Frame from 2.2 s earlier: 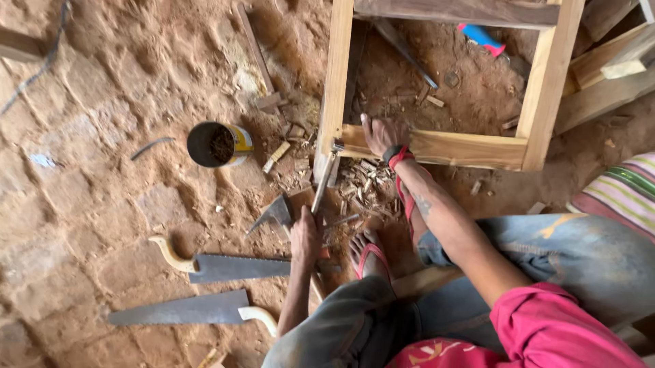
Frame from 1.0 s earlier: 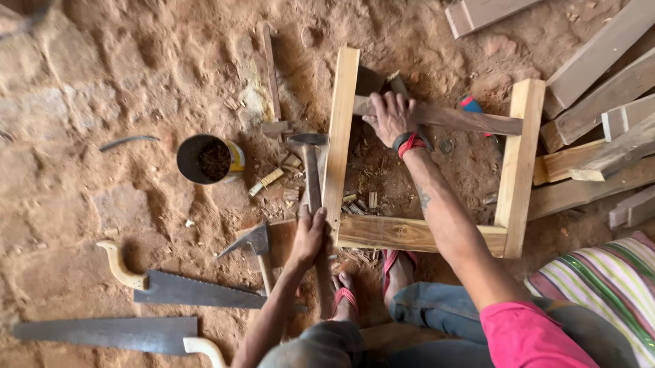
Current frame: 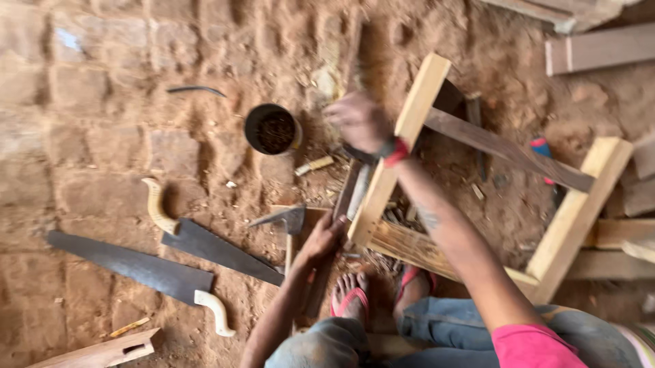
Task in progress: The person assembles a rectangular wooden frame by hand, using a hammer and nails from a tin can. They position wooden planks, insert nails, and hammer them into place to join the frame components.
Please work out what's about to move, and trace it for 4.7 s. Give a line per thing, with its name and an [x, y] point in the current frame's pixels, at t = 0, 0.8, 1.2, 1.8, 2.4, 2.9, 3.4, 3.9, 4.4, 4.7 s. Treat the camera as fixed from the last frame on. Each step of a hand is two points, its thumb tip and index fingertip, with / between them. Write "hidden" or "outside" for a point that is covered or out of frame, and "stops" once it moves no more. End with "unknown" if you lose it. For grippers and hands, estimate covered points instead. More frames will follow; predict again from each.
hammer with wooden handle: [342, 208] [338, 225] [339, 225] [338, 225] [335, 218] [324, 215] [343, 188] [375, 162] [378, 154] [330, 75]
left hand: [343, 218]/[345, 217] [344, 226]/[342, 230] [342, 226]/[343, 231] [343, 224]/[343, 227] [340, 221]/[341, 226] [328, 225]/[327, 221] [338, 217]/[331, 198] [359, 186]/[350, 175] [362, 181]/[353, 174] [363, 179]/[360, 172]
right hand: [336, 115]/[332, 113] [266, 127]/[270, 129] [271, 129]/[275, 130] [271, 128]/[276, 129] [407, 99]/[405, 97] [418, 105]/[419, 100] [417, 106]/[416, 101] [414, 110]/[417, 108] [444, 106]/[442, 117] [441, 106]/[440, 117]

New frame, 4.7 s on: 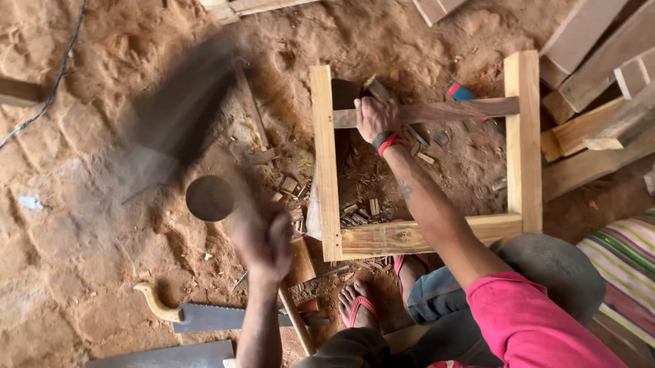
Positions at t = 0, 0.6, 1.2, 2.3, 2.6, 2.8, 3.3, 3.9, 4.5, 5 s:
hammer with wooden handle: [210, 143] [153, 286] [181, 297] [291, 171] [298, 162] [305, 166] [304, 230] [305, 264] [305, 271] [304, 271]
rectangular wooden frame: [428, 167] [426, 165] [429, 166] [428, 165] [431, 166] [430, 165] [430, 165] [449, 141] [571, 64] [440, 85]
left hand: [287, 212]/[284, 206] [254, 233]/[254, 224] [245, 227]/[248, 224] [299, 190]/[293, 190] [303, 196]/[296, 196] [300, 190]/[294, 189] [311, 251]/[308, 251] [321, 270]/[317, 272] [322, 263]/[318, 264] [319, 266]/[315, 268]
right hand: [356, 99]/[363, 108] [356, 99]/[362, 109] [356, 99]/[363, 106] [355, 97]/[363, 107] [356, 97]/[364, 105] [356, 96]/[363, 104] [460, 99]/[474, 92] [518, 55]/[495, 60] outside [396, 164]/[394, 149]

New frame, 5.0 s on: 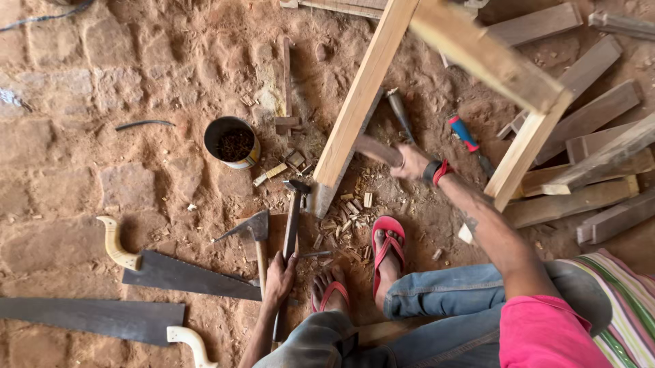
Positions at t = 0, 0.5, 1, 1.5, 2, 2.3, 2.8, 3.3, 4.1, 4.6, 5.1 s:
hammer with wooden handle: [290, 243] [283, 217] [300, 219] [297, 234] [295, 235] [295, 235] [295, 235] [295, 235] [297, 237] [299, 236] [326, 209]
rectangular wooden frame: [445, 112] [428, 144] [433, 143] [431, 145] [431, 146] stops
small nail: hidden hidden hidden hidden hidden hidden hidden [318, 188] [349, 161] [348, 163] hidden
left hand: [297, 250]/[289, 255] [288, 232]/[289, 236] [291, 232]/[292, 236] [301, 239]/[299, 244] [238, 128]/[239, 123] [242, 138]/[241, 133] [242, 143]/[240, 136] [312, 195]/[316, 194] [303, 257]/[287, 239] [305, 246]/[303, 246] [312, 239]/[303, 223]
right hand: [392, 172]/[392, 160] [381, 185]/[386, 161] [383, 189]/[390, 164] [382, 186]/[386, 162] [382, 188]/[388, 160] [381, 190]/[387, 168] [380, 189]/[386, 171] [327, 185]/[325, 180] [348, 154]/[349, 151] stops

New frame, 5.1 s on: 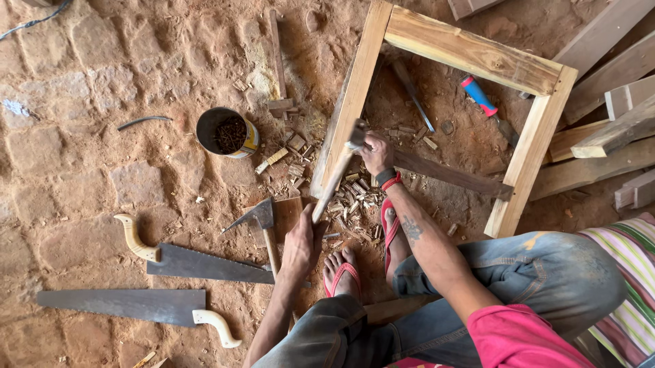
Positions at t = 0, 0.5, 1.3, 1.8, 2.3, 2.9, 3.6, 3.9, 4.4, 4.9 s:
hammer with wooden handle: [327, 194] [329, 197] [326, 175] [316, 183] [315, 190] [314, 186] [312, 202] [296, 197] [273, 144] [286, 118]
rectangular wooden frame: [445, 114] [447, 120] [447, 119] [447, 116] [448, 119] [449, 119] [446, 125] [435, 150] [435, 153] [436, 160]
left hand: [319, 222]/[309, 206] [308, 223]/[300, 209] [315, 206]/[308, 207] [308, 210]/[300, 205] [308, 208]/[305, 207] [301, 208]/[297, 213] [310, 232]/[306, 234] [300, 215]/[303, 222] [292, 160]/[292, 165] [301, 144]/[306, 148]
right hand: [353, 136]/[356, 131] [368, 130]/[373, 123] [369, 130]/[377, 146] [369, 129]/[379, 153] [370, 129]/[379, 150] [370, 128]/[381, 151] [369, 141]/[386, 162] [369, 176]/[382, 193] [386, 111]/[400, 66] [398, 108]/[394, 60]

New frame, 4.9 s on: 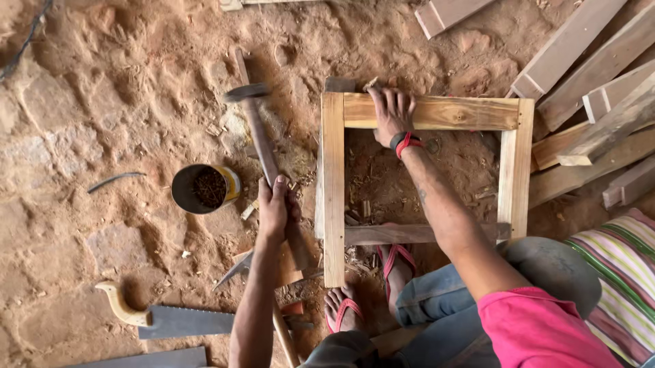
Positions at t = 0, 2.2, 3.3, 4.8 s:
hammer with wooden handle: [266, 164] [306, 209] stops
shorter coarse-toothed hand saw: [176, 322] outside hidden hidden
left hand: [286, 184]/[292, 187] outside [224, 175]/[222, 165] [219, 177]/[210, 168]

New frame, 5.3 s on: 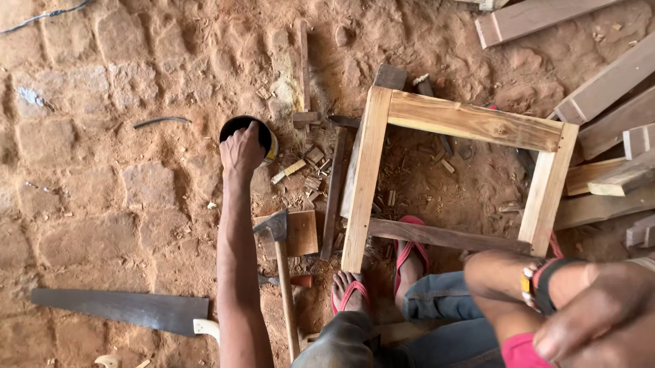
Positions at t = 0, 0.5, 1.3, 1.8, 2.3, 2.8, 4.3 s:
small nail: hidden hidden hidden [348, 172] [393, 98] [382, 109] [367, 86]
left hand: [257, 143]/[255, 127] [257, 136]/[259, 128] [285, 148]/[285, 154] [331, 178]/[327, 167] [335, 200]/[330, 189] [329, 201]/[322, 192] [330, 199]/[328, 202]
right hand: outside outside [334, 180]/[340, 156] [352, 167]/[350, 159] [393, 86]/[394, 84] [380, 101]/[379, 98] [362, 82]/[358, 84]

